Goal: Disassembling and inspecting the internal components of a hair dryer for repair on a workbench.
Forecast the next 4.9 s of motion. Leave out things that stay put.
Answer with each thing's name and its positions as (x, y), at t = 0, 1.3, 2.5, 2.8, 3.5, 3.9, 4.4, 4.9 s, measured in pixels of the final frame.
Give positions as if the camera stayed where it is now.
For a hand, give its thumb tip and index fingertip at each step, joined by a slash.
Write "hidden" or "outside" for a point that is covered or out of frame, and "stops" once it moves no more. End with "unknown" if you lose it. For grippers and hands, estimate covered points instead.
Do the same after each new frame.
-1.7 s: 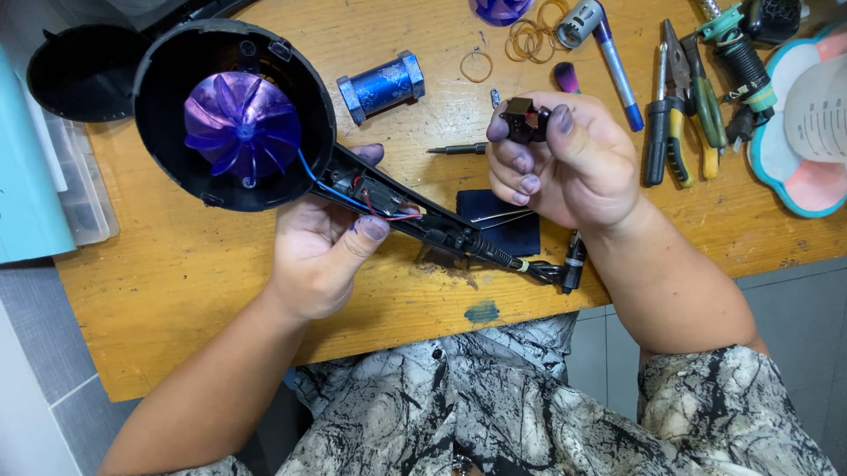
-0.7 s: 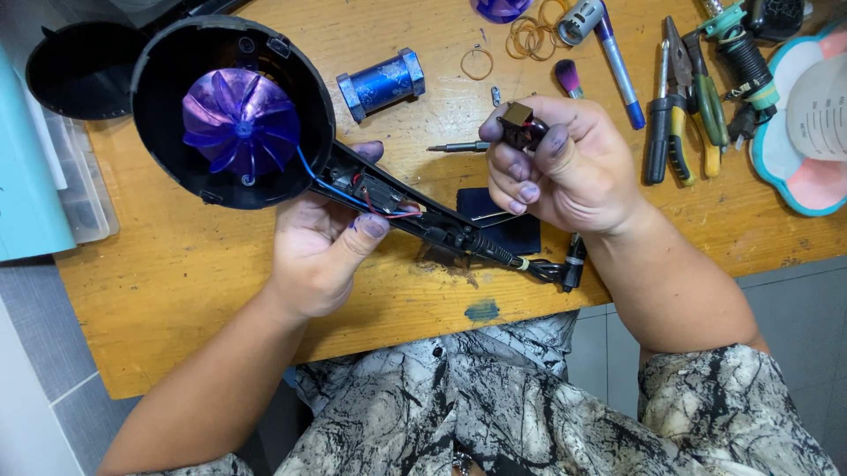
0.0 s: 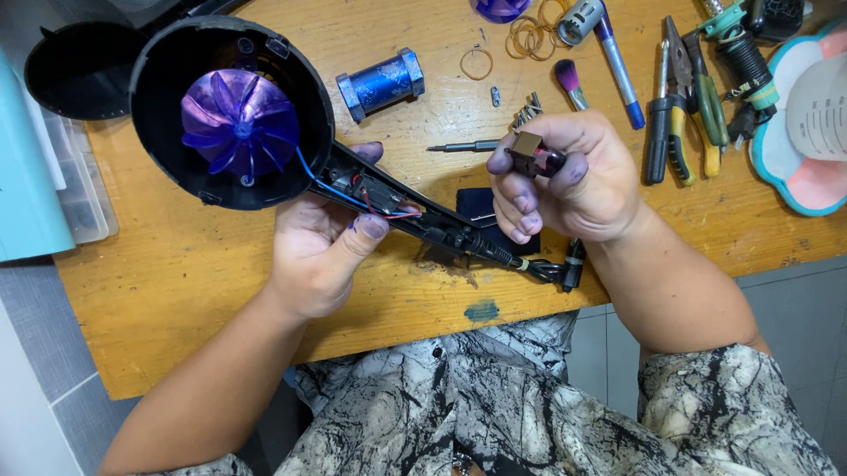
black hair dryer body with purple fan: (270, 143) (267, 143) (272, 141) (272, 143) (284, 143) (288, 137) (286, 158) (285, 168)
small black and red rocker switch: (532, 155) (519, 154) (478, 166) (491, 147) (434, 172) (441, 133) (421, 122) (427, 163)
left hand: (384, 222)/(376, 158) (383, 222)/(375, 158) (381, 217)/(374, 158) (384, 220)/(372, 160) (390, 200)/(381, 179) (403, 202)/(386, 169) (417, 207)/(383, 182) (411, 214)/(400, 159)
right hand: (571, 169)/(498, 167) (549, 165)/(489, 166) (452, 189)/(467, 135) (511, 143)/(493, 109) (432, 249)/(455, 164) (435, 215)/(449, 120) (457, 194)/(433, 99) (447, 234)/(445, 155)

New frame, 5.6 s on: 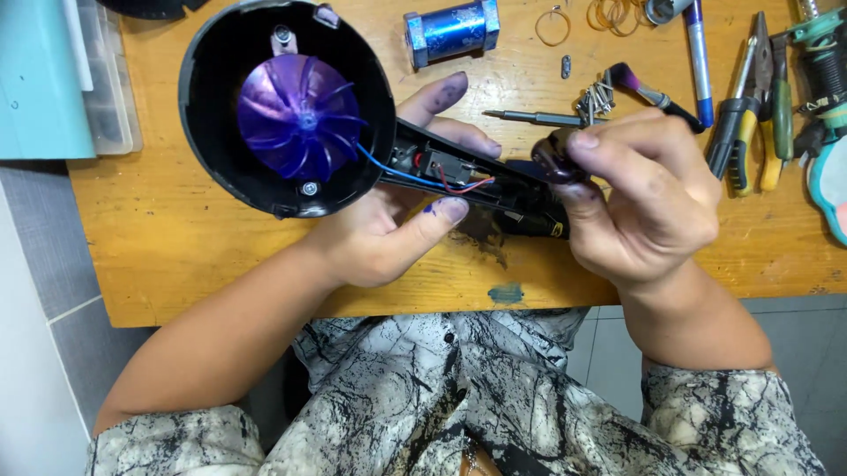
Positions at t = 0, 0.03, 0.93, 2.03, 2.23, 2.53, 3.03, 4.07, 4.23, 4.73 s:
black hair dryer body with purple fan: (331, 132) (328, 130) (319, 134) (319, 133) (336, 153) (339, 160) (339, 156) (342, 167) (342, 173) (347, 187)
small black and red rocker switch: (561, 156) (558, 156) (542, 153) (504, 216) (506, 186) (495, 193) (487, 186) (486, 195) (489, 197) (493, 205)
left hand: (461, 203)/(451, 89) (459, 202)/(450, 88) (453, 206)/(452, 103) (446, 189)/(454, 123) (458, 193)/(468, 145) (465, 195)/(476, 149) (462, 194)/(464, 148) (467, 204)/(474, 157) (471, 210)/(478, 165) (474, 221)/(481, 175)
right hand: (572, 175)/(581, 141) (570, 177)/(579, 139) (546, 170)/(566, 146) (517, 226)/(535, 206) (516, 201)/(539, 177) (504, 206)/(521, 188) (502, 198)/(510, 184) (499, 206)/(501, 181) (502, 206)/(505, 187) (505, 214)/(512, 192)

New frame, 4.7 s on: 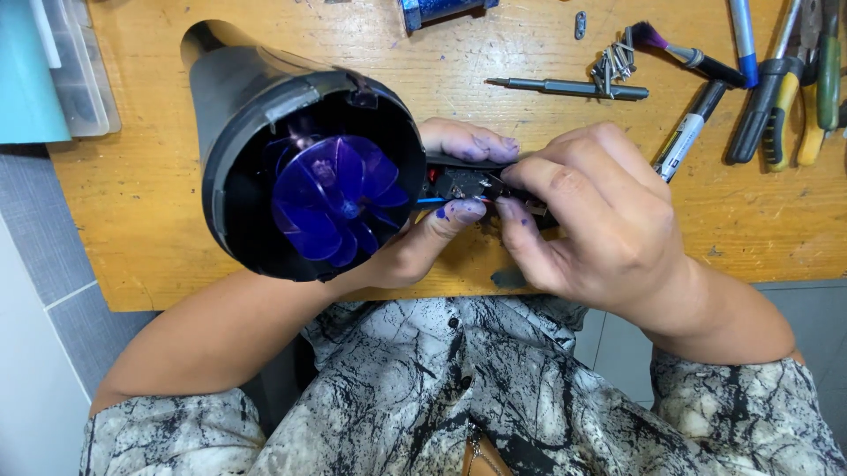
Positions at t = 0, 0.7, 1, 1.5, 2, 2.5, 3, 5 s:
black hair dryer body with purple fan: (331, 169) (328, 202) (318, 191) (329, 164) (252, 125) (245, 119) (236, 118) (350, 51)
small black and red rocker switch: (495, 186) (503, 197) (514, 191) (500, 180) (464, 151) (458, 167) (454, 177) hidden
left hand: (473, 206)/(481, 154) (454, 242)/(490, 178) (465, 217)/(469, 169) (471, 206)/(474, 155) (428, 177)/(401, 106) (462, 186)/(406, 100) (447, 186)/(400, 133) (463, 126)/(455, 62)
right hand: (508, 197)/(516, 172) (497, 202)/(524, 185) (501, 200)/(530, 156) (512, 180)/(530, 136) (513, 172)/(525, 149) (514, 187)/(506, 167) (505, 222)/(496, 176) unknown

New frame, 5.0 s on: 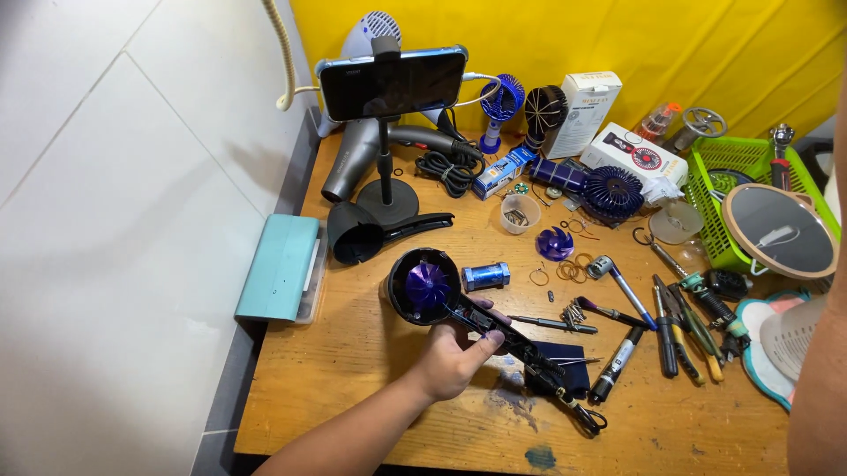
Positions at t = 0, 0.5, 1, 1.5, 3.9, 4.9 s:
black hair dryer body with purple fan: (446, 301) (447, 301) (447, 304) (420, 306) (423, 315) (393, 303)
small black and red rocker switch: hidden hidden hidden (491, 343) (497, 351) (477, 332)
black hair dryer rear cover: (368, 234) (368, 234) (368, 234) (368, 234) hidden (627, 279)
left hand: (498, 336)/(492, 309) (498, 335)/(497, 316) (494, 337)/(485, 308) (479, 352)/(475, 316) (489, 357)/(478, 321) (471, 335)/(458, 307)
right hand: (737, 74)/(771, 7) (721, 114)/(756, 57) unknown

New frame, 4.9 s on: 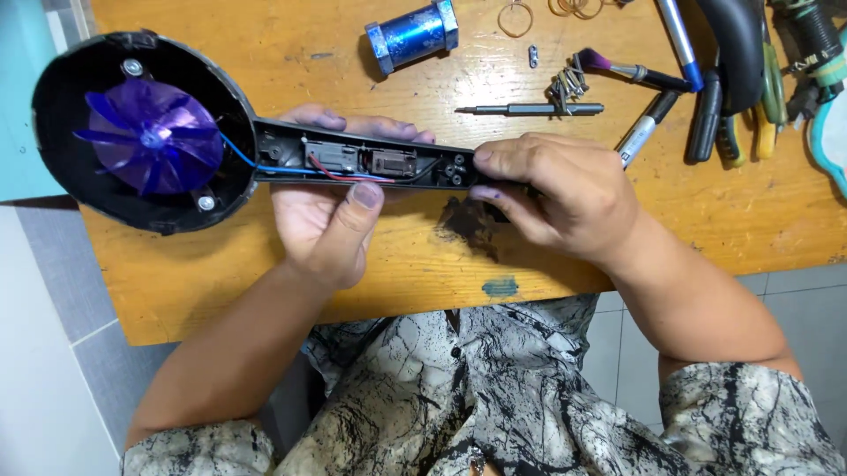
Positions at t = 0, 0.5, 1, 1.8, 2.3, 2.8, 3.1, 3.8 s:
black hair dryer body with purple fan: (205, 143) (217, 130) (230, 127) (261, 65) (276, 56) (325, 62) (292, 55) (276, 67)
small black and red rocker switch: (392, 163) (398, 165) (408, 172) (412, 141) hidden hidden hidden hidden
left hand: (372, 182)/(342, 128) (379, 182)/(352, 126) (388, 183)/(364, 122) (394, 149)/(389, 94) (397, 164)/(401, 104) (398, 178)/(406, 143) (395, 165)/(397, 143) (369, 165)/(358, 156)
right hand: (476, 196)/(485, 165) (478, 208)/(485, 172) (537, 58)/(544, 22) (533, 77)/(546, 60) (506, 165)/(509, 166) (523, 114)/(527, 99) (533, 109)/(544, 98) (612, 45)/(619, 23)

